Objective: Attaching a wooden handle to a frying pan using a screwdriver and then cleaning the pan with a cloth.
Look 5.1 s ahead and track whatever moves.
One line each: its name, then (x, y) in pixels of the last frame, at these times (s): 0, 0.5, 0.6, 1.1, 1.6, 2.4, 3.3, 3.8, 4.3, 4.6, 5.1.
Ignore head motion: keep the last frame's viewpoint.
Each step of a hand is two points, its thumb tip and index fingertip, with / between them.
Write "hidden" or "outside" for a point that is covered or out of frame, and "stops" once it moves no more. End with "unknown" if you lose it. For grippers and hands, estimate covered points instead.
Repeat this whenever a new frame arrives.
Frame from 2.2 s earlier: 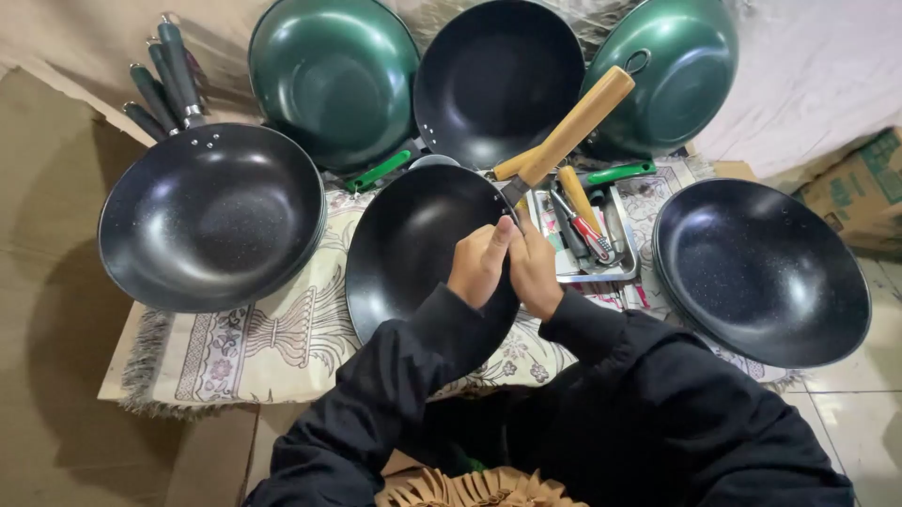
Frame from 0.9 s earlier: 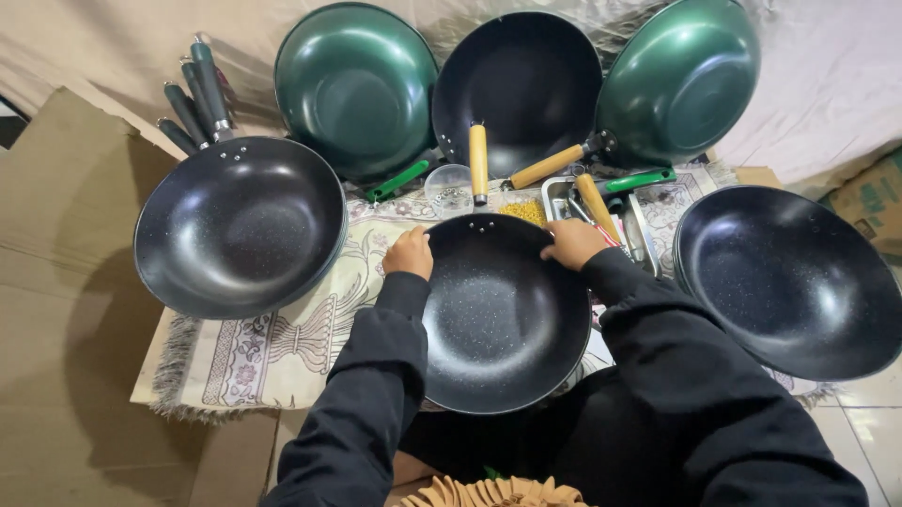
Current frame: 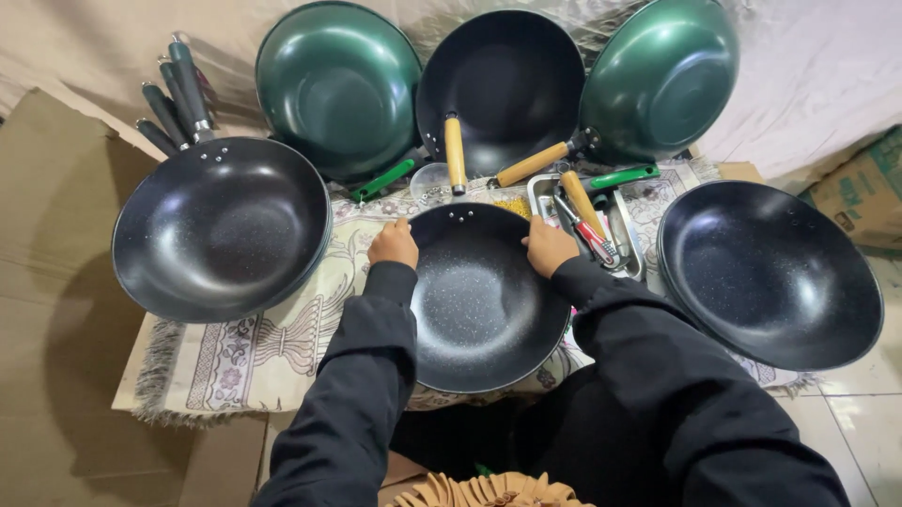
red and white screwdriver: (589, 237) (589, 237) (589, 237) (581, 231) (585, 230) (487, 223) (455, 254) stops
left hand: (406, 226)/(404, 228) (426, 237)/(416, 213) (446, 236)/(441, 211) (578, 247)/(580, 241) (582, 245)/(582, 239) (436, 235)/(427, 220) (464, 261)/(449, 246) (463, 259)/(448, 245) (467, 249)/(447, 244) (467, 260)/(453, 245) (465, 258)/(451, 245)
right hand: (523, 238)/(536, 235) (519, 230)/(535, 224) (525, 221)/(538, 214) (584, 237)/(598, 229) (593, 236)/(598, 230) (480, 235)/(484, 237) (453, 279)/(460, 268) (452, 277)/(458, 268) (452, 281)/(465, 273) stops

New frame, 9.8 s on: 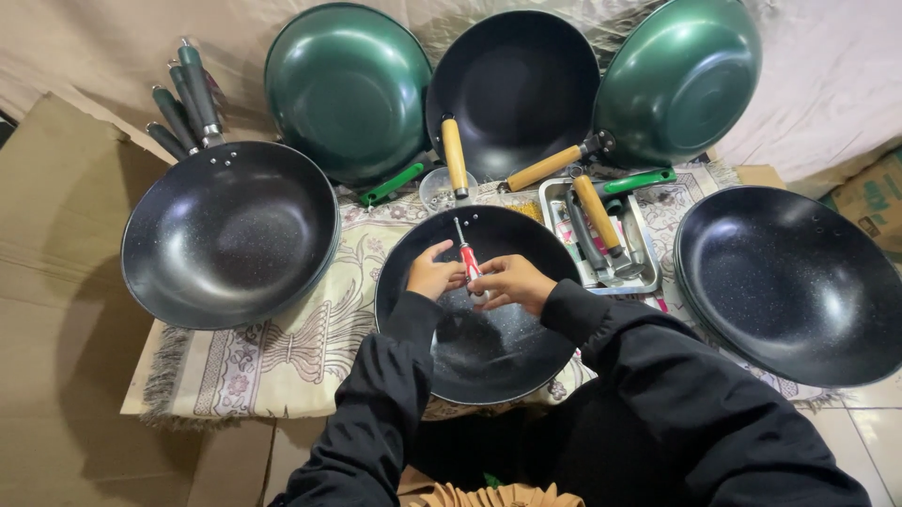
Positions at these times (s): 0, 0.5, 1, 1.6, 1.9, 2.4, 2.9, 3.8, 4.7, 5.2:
left hand: (470, 266)/(453, 242) (471, 265)/(449, 241) (480, 275)/(468, 252) (479, 271)/(465, 251) (478, 269)/(471, 258) (483, 271)/(462, 249) (485, 272)/(462, 245) (484, 270)/(465, 244) (487, 277)/(467, 243) (486, 280)/(467, 244)
right hand: (467, 289)/(472, 276) (468, 287)/(477, 279) (470, 297)/(480, 287) (472, 290)/(480, 284) (475, 288)/(481, 283) (473, 290)/(484, 278) (471, 294)/(481, 281) (477, 286)/(486, 277) (480, 288)/(489, 265) (476, 293)/(483, 277)

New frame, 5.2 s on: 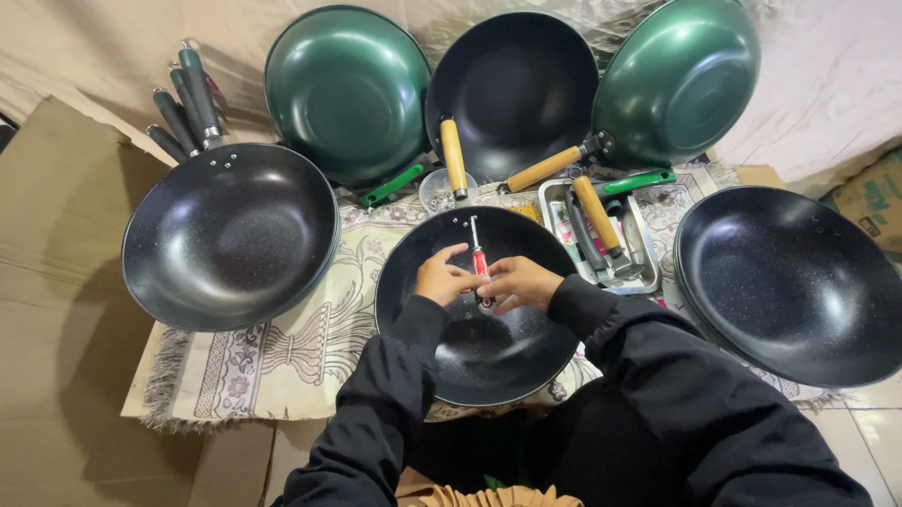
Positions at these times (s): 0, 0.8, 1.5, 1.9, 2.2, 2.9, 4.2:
right hand: (475, 295)/(482, 279) (476, 288)/(482, 276) (479, 289)/(495, 265) (485, 291)/(501, 244) (478, 283)/(496, 283) stops

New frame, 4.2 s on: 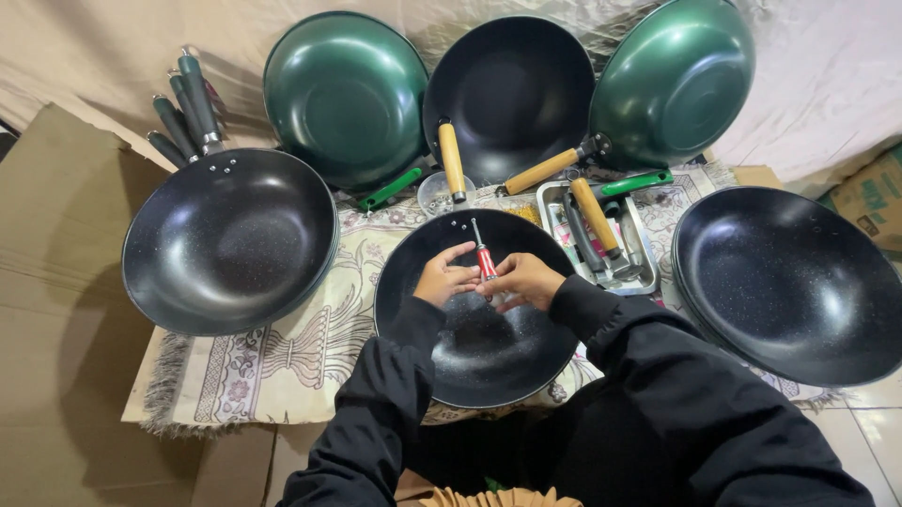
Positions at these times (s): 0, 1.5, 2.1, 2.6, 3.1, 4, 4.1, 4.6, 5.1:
black frying pan with wooden handle: (476, 313) (476, 313) (476, 313) (476, 313) (476, 313) (476, 313) (476, 313) (476, 291) (463, 292)
red and white screwdriver: (485, 262) (484, 260) (485, 258) (485, 260) (487, 259) (591, 213) (593, 221) (576, 231) (577, 240)
left hand: (481, 269)/(473, 244) (482, 273)/(470, 244) (485, 273)/(474, 245) (486, 272)/(473, 245) (485, 274)/(473, 243) (585, 226)/(589, 206) (582, 232)/(585, 213) (581, 248)/(570, 218) (587, 311)/(581, 279)
right hand: (478, 292)/(492, 279) (475, 281)/(490, 267) (481, 280)/(492, 259) (484, 285)/(493, 252) (477, 284)/(485, 262) (581, 228)/(592, 217) (580, 227)/(588, 224) (574, 240)/(582, 233) (588, 223)/(589, 216)

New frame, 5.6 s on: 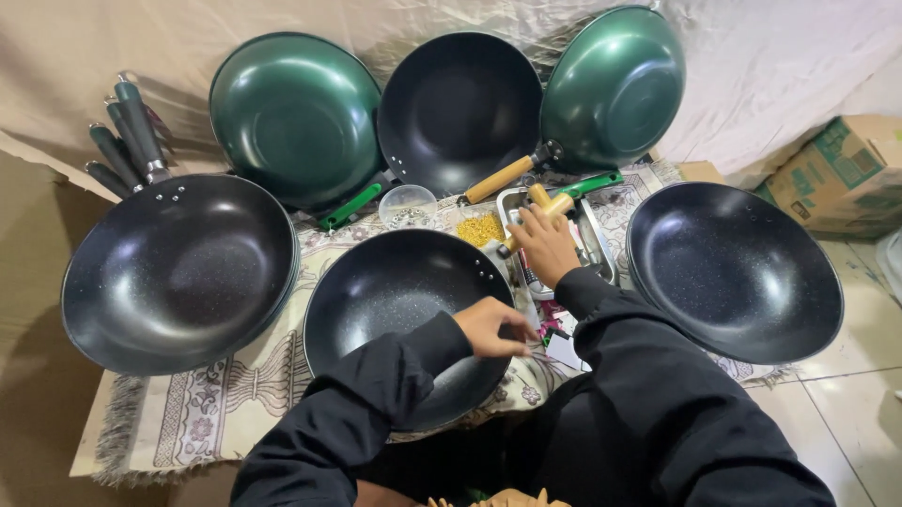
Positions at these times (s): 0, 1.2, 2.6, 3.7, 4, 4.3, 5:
left hand: (529, 355)/(535, 342) (490, 290)/(491, 262) (483, 227)/(481, 227) (479, 201)/(477, 204) (481, 197)/(480, 199) (482, 196)/(481, 197) (490, 219)/(489, 206)
right hand: (527, 244)/(509, 225) (531, 268)/(524, 262) (489, 222)/(492, 222) (487, 206)/(491, 201) (490, 204)/(491, 199) (487, 210)/(486, 199) (504, 218)/(501, 216)

